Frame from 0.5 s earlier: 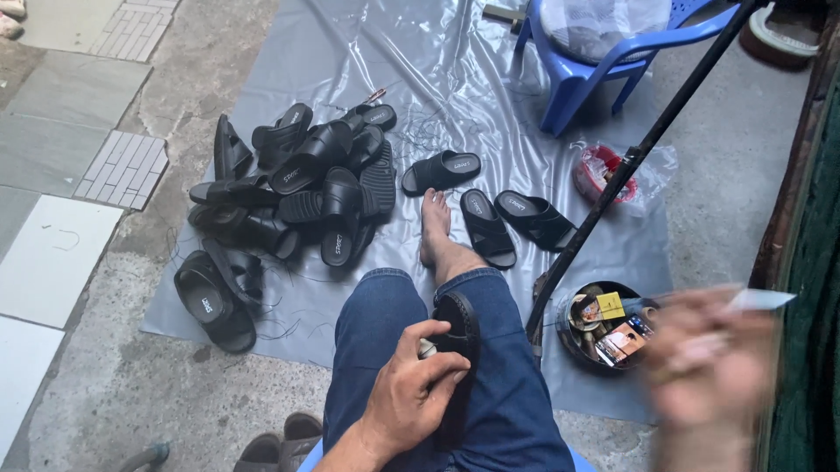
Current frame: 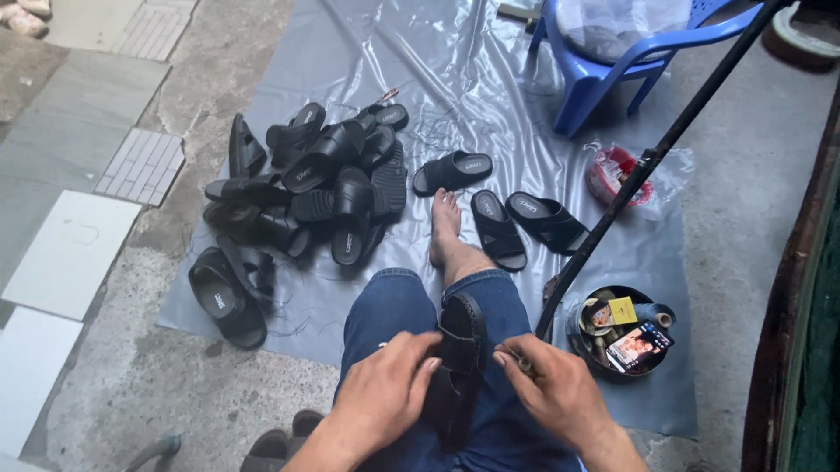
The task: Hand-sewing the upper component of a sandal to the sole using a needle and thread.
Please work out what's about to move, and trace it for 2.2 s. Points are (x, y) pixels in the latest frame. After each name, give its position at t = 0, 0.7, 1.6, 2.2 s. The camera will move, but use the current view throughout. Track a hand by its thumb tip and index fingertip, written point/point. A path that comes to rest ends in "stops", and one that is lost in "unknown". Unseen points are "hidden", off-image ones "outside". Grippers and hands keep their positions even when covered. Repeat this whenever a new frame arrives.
black sandal being stitched: (457, 367) (453, 355) (436, 369) (447, 353)
sewing needle tool with thread: (520, 362) (512, 346) (491, 342) (477, 340)
left hand: (435, 363)/(439, 342) (468, 374)/(459, 327) (344, 307)/(361, 314) (468, 367)/(448, 322)
right hand: (497, 361)/(500, 354) (491, 344)/(488, 339) (514, 304)/(499, 286) (508, 357)/(481, 340)

